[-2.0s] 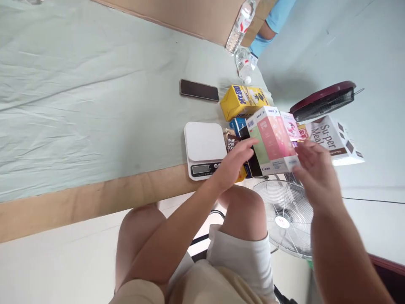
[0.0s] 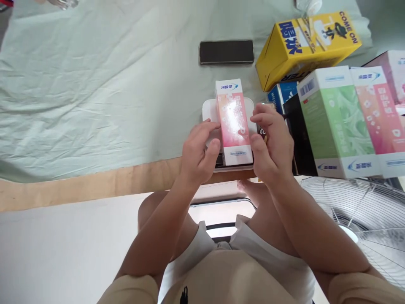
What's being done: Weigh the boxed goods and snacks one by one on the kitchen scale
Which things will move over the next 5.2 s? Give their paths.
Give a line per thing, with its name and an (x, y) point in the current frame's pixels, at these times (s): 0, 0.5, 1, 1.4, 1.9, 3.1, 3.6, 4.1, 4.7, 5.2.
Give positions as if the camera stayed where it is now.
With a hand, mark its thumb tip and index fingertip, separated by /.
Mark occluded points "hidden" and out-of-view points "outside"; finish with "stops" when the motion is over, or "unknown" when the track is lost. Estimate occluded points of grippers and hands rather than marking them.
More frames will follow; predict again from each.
pink toothpaste box: (234, 122) (229, 120) (229, 123) (219, 112) (142, 173) (161, 170) (166, 166) stops
green toothpaste box: (338, 123) (338, 123) (338, 123) (338, 123) (338, 123) (338, 123) (338, 123) (338, 123) (332, 115) (321, 109)
left hand: (219, 139)/(225, 129) (221, 144)/(226, 130) (211, 136)/(220, 129) (203, 147)/(215, 127) (74, 160)/(96, 159) (121, 151)/(122, 161) (93, 149)/(111, 158) (310, 171)/(308, 175) (349, 145)/(312, 127) (320, 129)/(310, 113)
right hand: (252, 136)/(246, 121) (228, 149)/(230, 133) (243, 141)/(241, 127) (213, 157)/(222, 129) (170, 195)/(150, 172) (213, 158)/(196, 142) (223, 154)/(210, 141) outside (355, 166)/(363, 147) (382, 186)/(387, 168)

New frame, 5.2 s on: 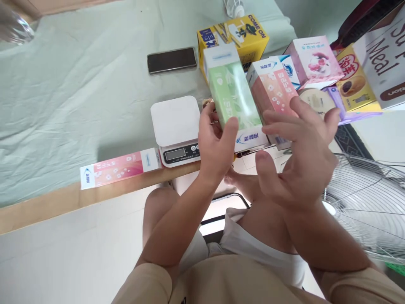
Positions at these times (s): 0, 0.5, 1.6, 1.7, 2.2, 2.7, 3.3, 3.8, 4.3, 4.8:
green toothpaste box: (233, 97) (173, 119) (167, 123) (168, 123) (142, 126) (93, 138) (92, 147) (118, 150) (120, 149) (121, 149)
left hand: (233, 113)/(223, 102) (167, 135)/(177, 128) (140, 140)/(158, 117) (141, 143)/(160, 119) (110, 164)/(130, 126) (11, 171)/(18, 159) (21, 153)/(33, 148) (74, 158)/(83, 152) (81, 158)/(90, 155) (82, 158)/(84, 149)
right hand: (259, 149)/(255, 134) (183, 160)/(169, 142) (187, 158)/(178, 140) (181, 162)/(177, 142) (172, 144)/(182, 127) (133, 164)/(122, 152) (127, 155)/(107, 142) (147, 141)/(140, 134) (167, 161)/(138, 144) (165, 158)/(143, 140)

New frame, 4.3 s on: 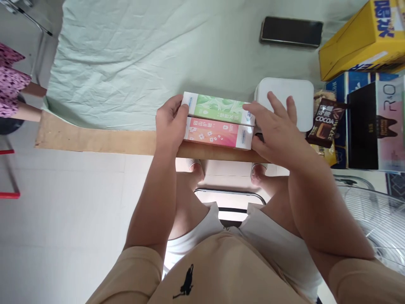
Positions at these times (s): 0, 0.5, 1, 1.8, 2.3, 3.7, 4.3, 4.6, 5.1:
green toothpaste box: (219, 109) (219, 109) (218, 114) (214, 119) stops
pink toothpaste box: (399, 122) (399, 122) (399, 122) (399, 122) (399, 122) (292, 91) (288, 95) (288, 91) (283, 66)
left hand: (185, 103)/(189, 104) (188, 104)/(184, 96) (187, 110)/(185, 100) (181, 110)/(169, 95) (382, 184)/outside (320, 165)/(312, 103) (310, 147)/(291, 97) (312, 148)/(297, 100) (166, 39)/(178, 31)
right hand: (257, 138)/(240, 110) (256, 134)/(243, 108) (257, 139)/(241, 115) (262, 145)/(244, 120) outside (289, 127)/(295, 113) (306, 135)/(314, 115) (290, 133)/(298, 116) (288, 108)/(301, 86)

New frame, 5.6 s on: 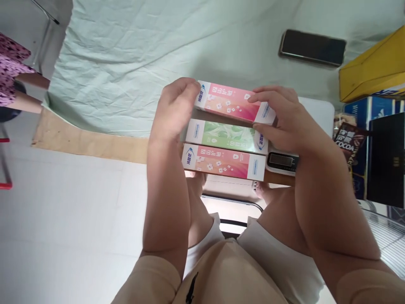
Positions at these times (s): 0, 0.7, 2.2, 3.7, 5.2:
pink toothpaste box: (233, 101) (234, 103) (232, 112) stops
black and silver R&O toothpaste box: (386, 158) (386, 158) (386, 158) outside (312, 119)
left hand: (193, 86)/(200, 92) (206, 96)/(201, 95) (383, 175)/outside outside (187, 72)/(200, 89)
right hand: (259, 125)/(246, 105) (268, 124)/(256, 102) outside outside (306, 147)/(330, 120)

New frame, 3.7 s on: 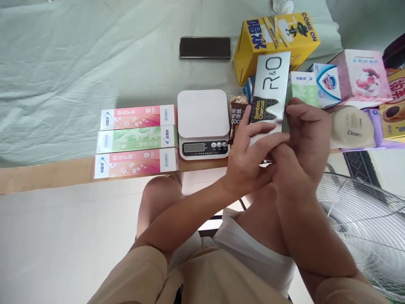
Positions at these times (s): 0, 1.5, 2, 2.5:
black and silver R&O toothpaste box: (268, 100) (201, 112) (119, 94) (121, 108)
left hand: (282, 151)/(289, 139) (39, 102)/(68, 112) (72, 107)/(101, 104) (68, 106)/(107, 105)
right hand: (272, 141)/(282, 112) (204, 136)/(216, 109) (159, 109)/(143, 88) (156, 109)/(144, 105)

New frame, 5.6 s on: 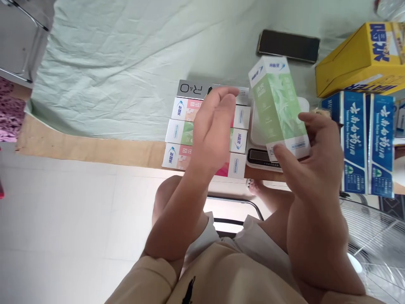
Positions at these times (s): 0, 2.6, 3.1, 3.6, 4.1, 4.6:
green toothpaste box: (278, 108) (200, 103) (204, 134) (206, 149) (207, 152) (206, 153)
right hand: (273, 147)/(294, 115) (212, 147)/(207, 123) (237, 153)/(220, 130) (238, 170)/(220, 148) (252, 166)/(248, 139) (240, 167)/(244, 145)

